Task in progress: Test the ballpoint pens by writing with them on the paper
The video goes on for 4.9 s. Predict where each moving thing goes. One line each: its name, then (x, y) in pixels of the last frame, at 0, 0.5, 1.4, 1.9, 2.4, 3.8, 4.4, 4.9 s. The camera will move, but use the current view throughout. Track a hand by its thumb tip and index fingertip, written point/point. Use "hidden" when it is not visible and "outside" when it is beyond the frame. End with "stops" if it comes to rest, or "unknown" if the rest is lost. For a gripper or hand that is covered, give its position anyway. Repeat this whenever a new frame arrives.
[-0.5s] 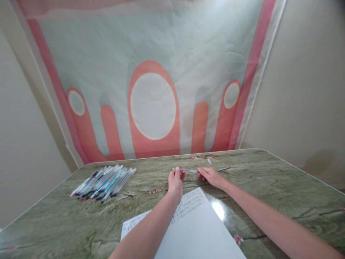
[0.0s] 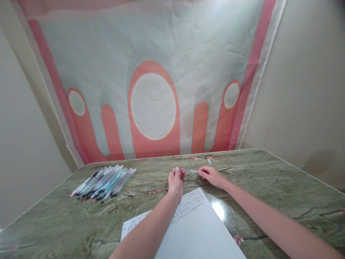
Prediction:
thin black ink refill: hidden hidden hidden hidden (199, 172) (219, 164) (214, 166) (214, 167)
right hand: (199, 172)/(199, 176) (199, 169)/(198, 176) (200, 171)/(198, 173) (199, 172)/(199, 175) (204, 172)/(205, 175) (226, 172)/(229, 174) (219, 173)/(224, 176) (216, 173)/(222, 176)

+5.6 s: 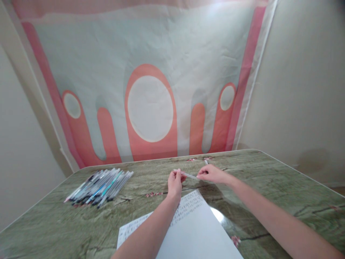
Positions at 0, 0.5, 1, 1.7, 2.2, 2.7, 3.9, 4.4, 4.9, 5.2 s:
clear pen barrel: (187, 175) (213, 163) (214, 168) stops
left hand: (180, 170)/(181, 173) (179, 170)/(179, 170) (179, 170)/(180, 170) (179, 170)/(179, 170) (179, 170)/(179, 170) (179, 171)/(179, 171) (183, 172)/(181, 171) (174, 169)/(172, 168) (132, 177)/(132, 176) (129, 178)/(130, 176)
right hand: (199, 177)/(199, 179) (215, 167)/(219, 172) (218, 175)/(223, 178) (219, 167)/(219, 168) (208, 161)/(208, 162) (209, 162)/(206, 160) unknown

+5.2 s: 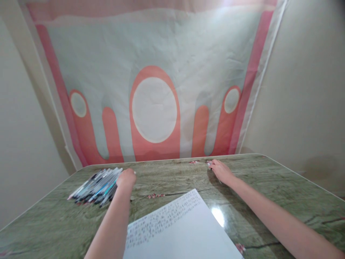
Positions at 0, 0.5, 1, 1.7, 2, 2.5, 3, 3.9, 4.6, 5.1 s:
clear pen barrel: (130, 178) (130, 181) (136, 177) (175, 175) (196, 190) (194, 203) (191, 202) (191, 201) (190, 207) (191, 207)
translucent pen cap: hidden (136, 174) (140, 170) (177, 159) (193, 173) (200, 180) (198, 180) (198, 178) (204, 165) (204, 165)
left hand: (131, 177)/(132, 176) (130, 177)/(130, 177) (136, 175)/(136, 176) (177, 168)/(178, 168) (196, 180)/(196, 180) (201, 182)/(202, 187) stops
right hand: (212, 168)/(210, 169) (215, 170)/(211, 171) (214, 174)/(209, 175) (219, 170)/(213, 166) (212, 170)/(208, 168) (201, 175)/(197, 184) (199, 177)/(201, 188) (200, 175)/(197, 180) (204, 162)/(204, 163) (207, 163)/(204, 162)

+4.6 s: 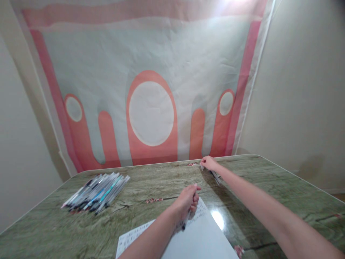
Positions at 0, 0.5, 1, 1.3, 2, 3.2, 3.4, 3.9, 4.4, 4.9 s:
clear pen barrel: (189, 211) (190, 211) (189, 211) (190, 211) (178, 190) (194, 207) (194, 207) (194, 205) stops
white paper with handwriting: (182, 237) (182, 237) (182, 237) (182, 237) (184, 241) (171, 245) stops
left hand: (197, 183)/(201, 189) (197, 183)/(201, 189) (197, 183)/(201, 189) (197, 184)/(201, 189) (177, 168)/(182, 171) (197, 186)/(199, 187) stops
right hand: (202, 164)/(202, 165) (205, 166)/(201, 165) (204, 169)/(199, 166) (205, 167)/(201, 163) (201, 240)/(190, 218) (199, 181)/(197, 184) (199, 182)/(197, 185) (199, 181)/(198, 185) (198, 181)/(198, 185) (201, 173)/(200, 176)

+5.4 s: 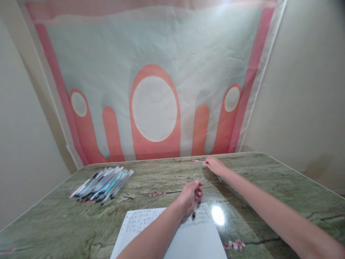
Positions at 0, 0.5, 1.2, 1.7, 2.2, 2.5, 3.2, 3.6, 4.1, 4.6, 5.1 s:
clear pen barrel: (196, 200) (196, 200) (196, 200) (195, 200) (193, 184) (192, 178) (190, 175) stops
left hand: (199, 181)/(202, 185) (199, 181)/(202, 185) (199, 182)/(202, 185) (198, 181)/(202, 184) (188, 174)/(191, 171) (190, 175)/(190, 172) (188, 174)/(187, 173) stops
right hand: (206, 164)/(206, 166) (206, 164)/(205, 166) (209, 164)/(206, 162) (208, 163)/(205, 162) (196, 193)/(200, 201) (200, 185)/(202, 192) (205, 176)/(205, 185) (205, 177)/(205, 186) (204, 178)/(204, 185) stops

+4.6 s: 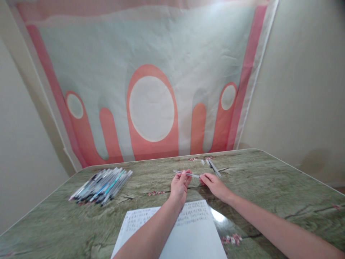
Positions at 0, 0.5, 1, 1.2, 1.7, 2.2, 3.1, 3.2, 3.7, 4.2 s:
thin black ink refill: hidden hidden hidden hidden hidden hidden hidden (201, 177) (209, 185) (216, 164)
right hand: (201, 176)/(201, 182) (201, 176)/(201, 182) (202, 174)/(200, 181) (201, 177)/(200, 180) (201, 175)/(200, 180) (201, 175)/(200, 181) (205, 176)/(202, 177) (203, 176)/(201, 179) (227, 191)/(227, 193) (225, 173)/(228, 177)

